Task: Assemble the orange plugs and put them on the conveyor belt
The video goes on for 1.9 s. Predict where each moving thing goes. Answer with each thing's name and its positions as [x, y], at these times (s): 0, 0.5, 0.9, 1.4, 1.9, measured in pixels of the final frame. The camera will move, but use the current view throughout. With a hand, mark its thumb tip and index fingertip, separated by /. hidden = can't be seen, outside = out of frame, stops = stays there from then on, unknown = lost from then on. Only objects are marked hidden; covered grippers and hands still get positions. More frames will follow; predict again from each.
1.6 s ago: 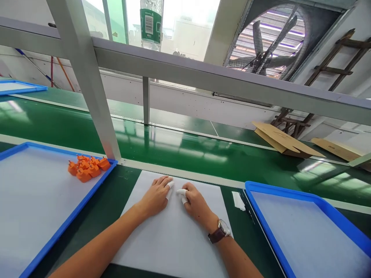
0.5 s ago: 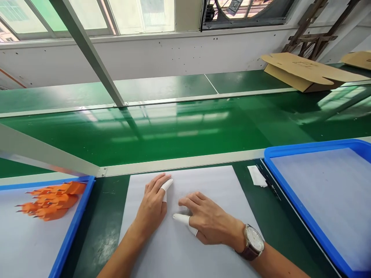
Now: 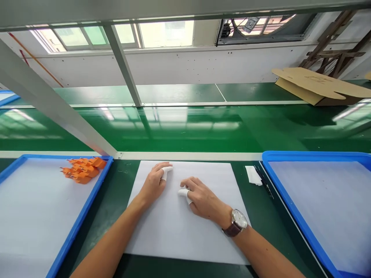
left hand: [160, 179]/[173, 171] [161, 178]/[174, 171] [160, 183]/[175, 176] [159, 184]/[174, 177] [158, 190]/[171, 188]
right hand: [195, 200]/[188, 205] [194, 205]/[181, 206] [194, 206]/[177, 206] [197, 195]/[190, 202] [195, 195]/[185, 196]

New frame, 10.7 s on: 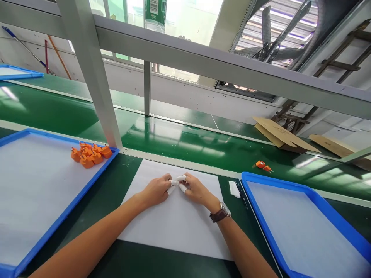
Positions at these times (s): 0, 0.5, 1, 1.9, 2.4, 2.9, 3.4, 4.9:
orange plug: [263, 166] [263, 166] [263, 166] [263, 166] [263, 166] [263, 166] [294, 160] [190, 183]
left hand: [163, 189]/[170, 190] [163, 188]/[171, 190] [169, 182]/[177, 179] [162, 187]/[169, 188] [170, 178]/[172, 180] [218, 158]/[223, 150] [224, 156]/[224, 152] [180, 192]/[179, 184]
right hand: [183, 185]/[176, 183] [187, 191]/[181, 183] [194, 181]/[189, 172] [190, 188]/[186, 184] [188, 188]/[186, 183] [187, 188]/[188, 184] [187, 187]/[189, 183] [188, 193]/[187, 187]

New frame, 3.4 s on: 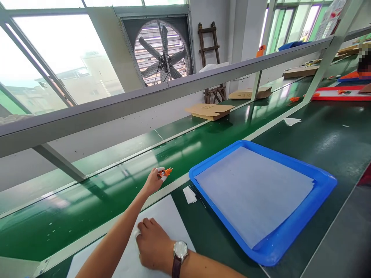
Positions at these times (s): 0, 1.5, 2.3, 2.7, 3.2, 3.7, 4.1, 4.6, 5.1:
orange plug: [165, 173] outside outside outside outside outside outside outside outside
left hand: [165, 176]/[165, 170] outside/[116, 267] outside/[119, 272] outside/[121, 268] outside/[123, 275] outside/[120, 270] outside/[111, 272] outside/[110, 275] outside
right hand: [140, 250]/[141, 242] outside/[121, 266] outside/[117, 277] [124, 277]/[122, 270] outside/[121, 276] [126, 264]/[124, 263] [143, 253]/[145, 257] [135, 272]/[139, 263] [140, 270]/[142, 265]

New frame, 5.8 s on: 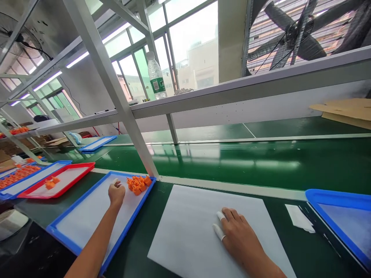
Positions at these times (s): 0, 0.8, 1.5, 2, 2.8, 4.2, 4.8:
right hand: [223, 223]/[221, 223] [221, 219]/[221, 217] [222, 199]/[216, 191] [220, 215]/[211, 210] [218, 220]/[212, 212] [212, 223]/[207, 207] [213, 224]/[205, 204]

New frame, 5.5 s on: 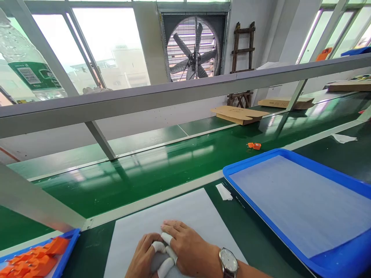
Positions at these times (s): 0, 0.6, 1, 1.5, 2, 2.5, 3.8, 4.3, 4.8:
orange plug: [254, 146] [254, 146] [254, 146] [254, 146] [254, 146] [254, 146] [254, 146] [254, 146] [224, 162]
left hand: [167, 259]/[166, 251] [165, 256]/[165, 251] [155, 255]/[164, 247] [155, 256]/[161, 243] [149, 262]/[161, 247] [148, 266]/[165, 248] [161, 253]/[165, 249] [186, 184]/[188, 176] [201, 166]/[200, 163]
right hand: [169, 255]/[159, 233] [171, 255]/[159, 234] [174, 255]/[161, 238] [174, 253]/[164, 248] [173, 252]/[170, 248] [170, 248]/[165, 249] [181, 229]/[176, 226] [178, 230]/[177, 224] [176, 229]/[175, 220]

